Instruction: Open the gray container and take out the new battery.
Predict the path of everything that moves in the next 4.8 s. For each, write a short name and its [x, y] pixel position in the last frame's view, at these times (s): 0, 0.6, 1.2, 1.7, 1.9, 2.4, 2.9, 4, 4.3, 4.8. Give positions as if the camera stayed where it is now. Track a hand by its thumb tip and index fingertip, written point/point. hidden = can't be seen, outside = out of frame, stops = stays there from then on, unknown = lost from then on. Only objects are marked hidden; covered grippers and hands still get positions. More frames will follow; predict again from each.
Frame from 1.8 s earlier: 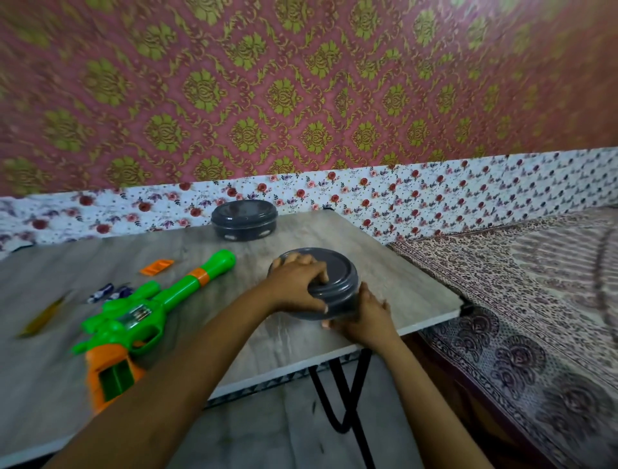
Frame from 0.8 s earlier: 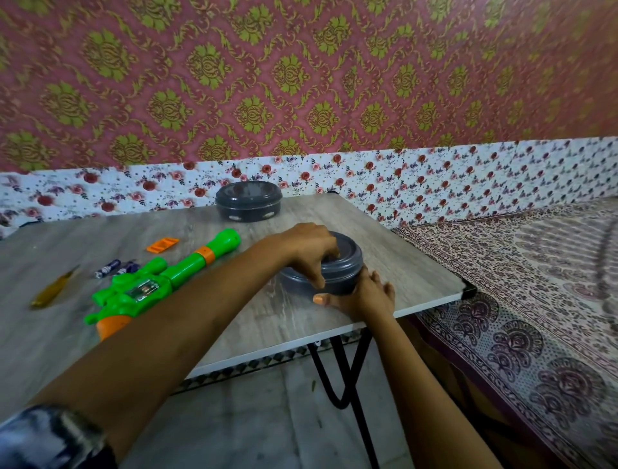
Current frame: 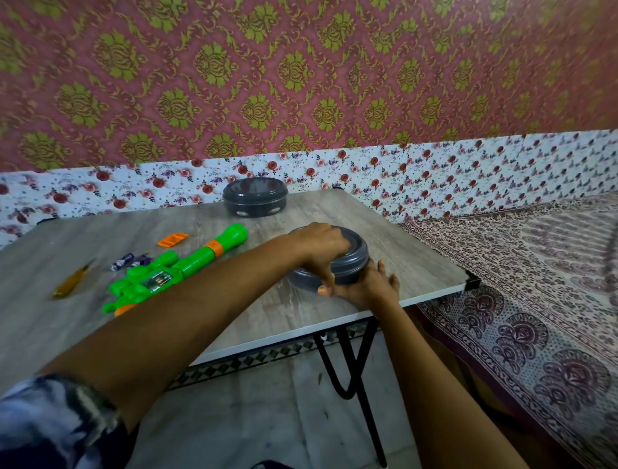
small translucent gray container: [330, 273] [330, 273] [330, 273] [330, 273] [330, 273] [331, 259] [338, 261] stops
small dark gray lid: [329, 251] [326, 250] [330, 239] [296, 191] [292, 207] [291, 224] stops
blue and silver battery: [122, 262] [122, 262] [122, 262] [122, 262] [122, 262] [122, 262] [122, 262] [130, 250] [133, 247] [273, 222]
dark blue batteries: [141, 261] [141, 261] [141, 261] [141, 261] [141, 261] [141, 261] hidden [139, 260] [152, 242] [301, 215]
left hand: [336, 283]/[337, 256] [328, 280]/[339, 257] [334, 253]/[336, 237] [288, 203]/[281, 188] [278, 207]/[266, 201] [277, 229]/[271, 225] [200, 224]/[202, 227] [136, 261]/[122, 263] [127, 251]/[123, 250] [268, 226]/[266, 227]
right hand: [318, 289]/[365, 252] [314, 286]/[364, 254] [313, 287]/[364, 254] [322, 283]/[381, 236] [330, 284]/[372, 234] [325, 279]/[373, 234] [256, 242]/[269, 219] [148, 256]/[156, 252] [150, 248]/[162, 240] [300, 216]/[309, 220]

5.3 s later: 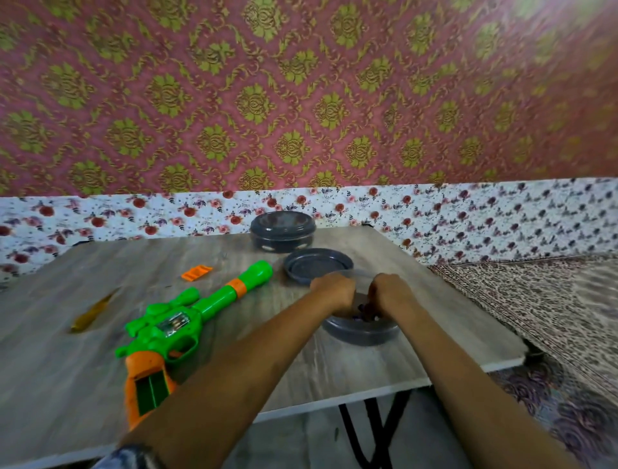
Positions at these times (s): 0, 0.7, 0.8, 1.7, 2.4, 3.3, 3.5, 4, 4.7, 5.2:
small translucent gray container: [360, 314] [355, 310] [356, 310] [358, 319] [358, 319] [357, 319] [359, 319] [356, 263] [350, 232] [351, 230]
small dark gray lid: [319, 265] [321, 264] [322, 264] [346, 284] [359, 290] [359, 292] [363, 291] [358, 243] [349, 218] [351, 219]
large translucent gray container: [283, 239] [283, 239] [283, 239] [283, 239] [283, 239] [283, 239] [283, 239] [283, 239] [283, 239] [297, 245]
large dark gray lid: [283, 223] [283, 223] [283, 223] [283, 223] [283, 223] [283, 223] [283, 223] [283, 223] [283, 223] [296, 229]
blue and silver battery: [313, 284] [328, 306] [328, 306] hidden hidden hidden hidden hidden hidden hidden
left hand: [363, 309]/[350, 295] [303, 278]/[310, 277] [306, 273]/[310, 273] [308, 266]/[318, 266] [334, 275]/[330, 281] [335, 275]/[320, 279] [340, 290]/[335, 281] [341, 249]/[342, 239] [340, 240]/[337, 211] [317, 235]/[305, 231]
right hand: [369, 302]/[376, 296] [393, 293]/[395, 285] [393, 293]/[394, 285] [406, 280]/[387, 292] [389, 288]/[390, 288] [391, 284]/[391, 289] [380, 298]/[402, 276] [363, 259]/[377, 242] [354, 225]/[371, 216] [362, 245]/[380, 241]

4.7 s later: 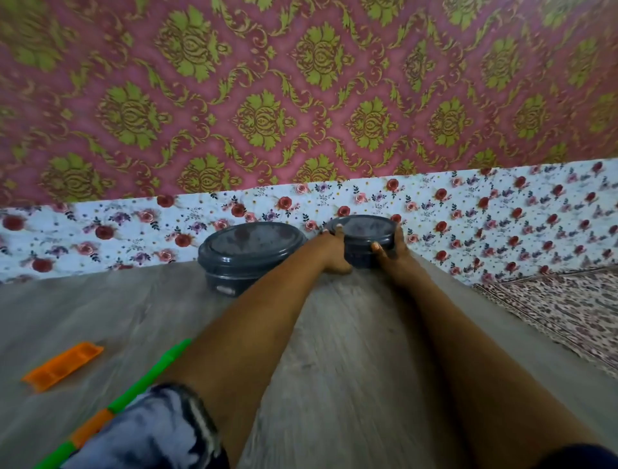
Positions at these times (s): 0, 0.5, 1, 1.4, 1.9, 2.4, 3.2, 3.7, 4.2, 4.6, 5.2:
large translucent gray container: [249, 271] [272, 287] outside hidden hidden hidden outside outside outside stops
large dark gray lid: [252, 245] [270, 255] [456, 438] outside outside outside [311, 299] [307, 326] [304, 334] stops
left hand: [349, 267]/[341, 217] [309, 266]/[287, 258] [552, 399]/[448, 391] unknown
right hand: [371, 239]/[395, 223] [393, 280]/[421, 268] outside outside outside outside outside/[607, 432] outside/[602, 435] outside outside outside

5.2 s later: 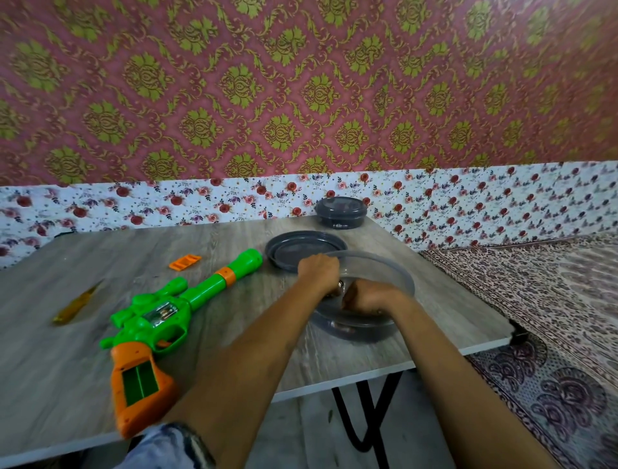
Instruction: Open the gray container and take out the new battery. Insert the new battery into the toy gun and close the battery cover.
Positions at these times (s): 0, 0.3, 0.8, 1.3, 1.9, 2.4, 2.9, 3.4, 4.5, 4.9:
green and orange toy gun: [161, 314] [161, 314] [161, 314] [161, 314] [161, 314] [161, 314] [161, 314] [160, 315] [128, 233] [131, 245]
black and gold battery: [335, 286] [339, 287] [334, 251] [272, 227] [186, 262] [170, 272] [178, 273] [171, 294] [189, 247] [164, 265]
black and gold battery: hidden hidden hidden [293, 267] [227, 288] hidden hidden hidden hidden [194, 268]
black and gold battery: hidden hidden hidden hidden hidden hidden hidden hidden [218, 252] [205, 264]
left hand: [336, 282]/[329, 271] [335, 286]/[331, 275] [335, 260]/[335, 252] [277, 240]/[278, 232] [187, 271]/[179, 266] [156, 269]/[145, 264] [139, 268]/[145, 265] [134, 313]/[119, 321] [133, 248]/[127, 242] [132, 255]/[128, 255]
right hand: [338, 299]/[339, 300] [333, 295]/[335, 295] [347, 271]/[347, 279] [277, 247]/[276, 251] [216, 270]/[215, 277] [192, 263]/[197, 271] [184, 281]/[185, 284] [177, 297]/[176, 297] [194, 245]/[194, 233] [167, 266]/[173, 256]

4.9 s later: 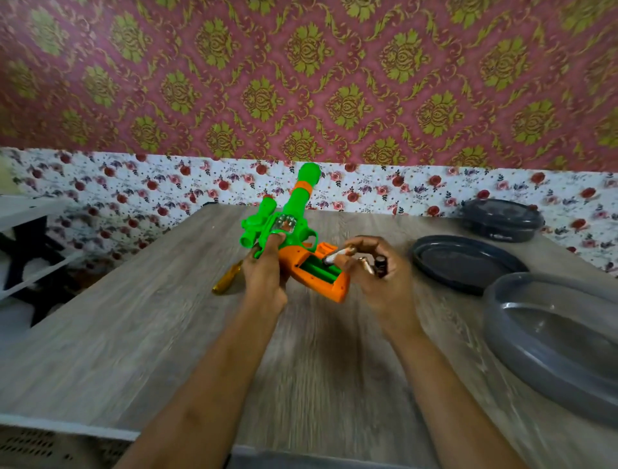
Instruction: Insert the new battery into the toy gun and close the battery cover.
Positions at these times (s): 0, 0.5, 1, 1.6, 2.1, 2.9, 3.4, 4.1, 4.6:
green and orange toy gun: [286, 225] [293, 229] [309, 239] [328, 242] [316, 240] [302, 235] [302, 235] [302, 234] [292, 237]
black and gold battery: [337, 256] [320, 276] [327, 288] [333, 289] [337, 289] [321, 276] [322, 276] hidden hidden
black and gold battery: [367, 266] [350, 282] [355, 287] [361, 293] [365, 282] [370, 262] [379, 260] [337, 269] [326, 278]
black and gold battery: [380, 264] [364, 281] [376, 280] [373, 286] [389, 270] [400, 266] [392, 272] [358, 280] [373, 271]
left hand: [286, 236]/[278, 235] [293, 239]/[285, 239] [308, 249]/[298, 252] [321, 253]/[314, 248] [313, 248]/[306, 250] [301, 244]/[298, 247] [299, 242]/[294, 245] [299, 244]/[293, 246] [293, 242]/[286, 247]
right hand: [336, 258]/[344, 247] [327, 275]/[322, 264] [335, 288]/[357, 269] [331, 303]/[351, 280] [349, 252]/[356, 260] [368, 262]/[368, 257] [377, 255]/[374, 244] [325, 270]/[330, 257] [335, 273]/[344, 264]

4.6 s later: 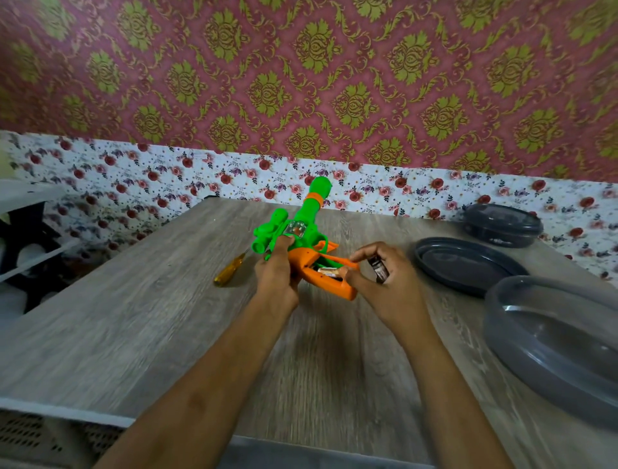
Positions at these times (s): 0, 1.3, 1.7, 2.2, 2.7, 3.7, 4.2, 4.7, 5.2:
green and orange toy gun: [296, 231] [307, 228] [299, 226] [305, 224] [309, 225] [322, 228] [315, 226] [295, 225] [355, 231]
black and gold battery: hidden [318, 294] hidden hidden hidden hidden hidden hidden [332, 311]
black and gold battery: [330, 273] [325, 295] [320, 284] [324, 291] [326, 292] [333, 301] [334, 303] [336, 306] [337, 309]
black and gold battery: [379, 268] [363, 290] [378, 295] [374, 264] [364, 258] [343, 268] [326, 284] [313, 281] [344, 304]
left hand: [296, 237]/[289, 241] [304, 238]/[286, 243] [298, 234]/[277, 241] [303, 233]/[280, 237] [307, 235]/[283, 237] [319, 238]/[309, 232] [313, 237]/[303, 232] [293, 233]/[276, 239] [341, 239]/[338, 226]
right hand: [339, 268]/[349, 259] [329, 294]/[335, 288] [360, 257]/[354, 274] [372, 261]/[369, 242] [355, 259]/[348, 247] [343, 260]/[343, 254] [326, 275]/[321, 268] [315, 290]/[309, 278] [351, 256]/[342, 248]

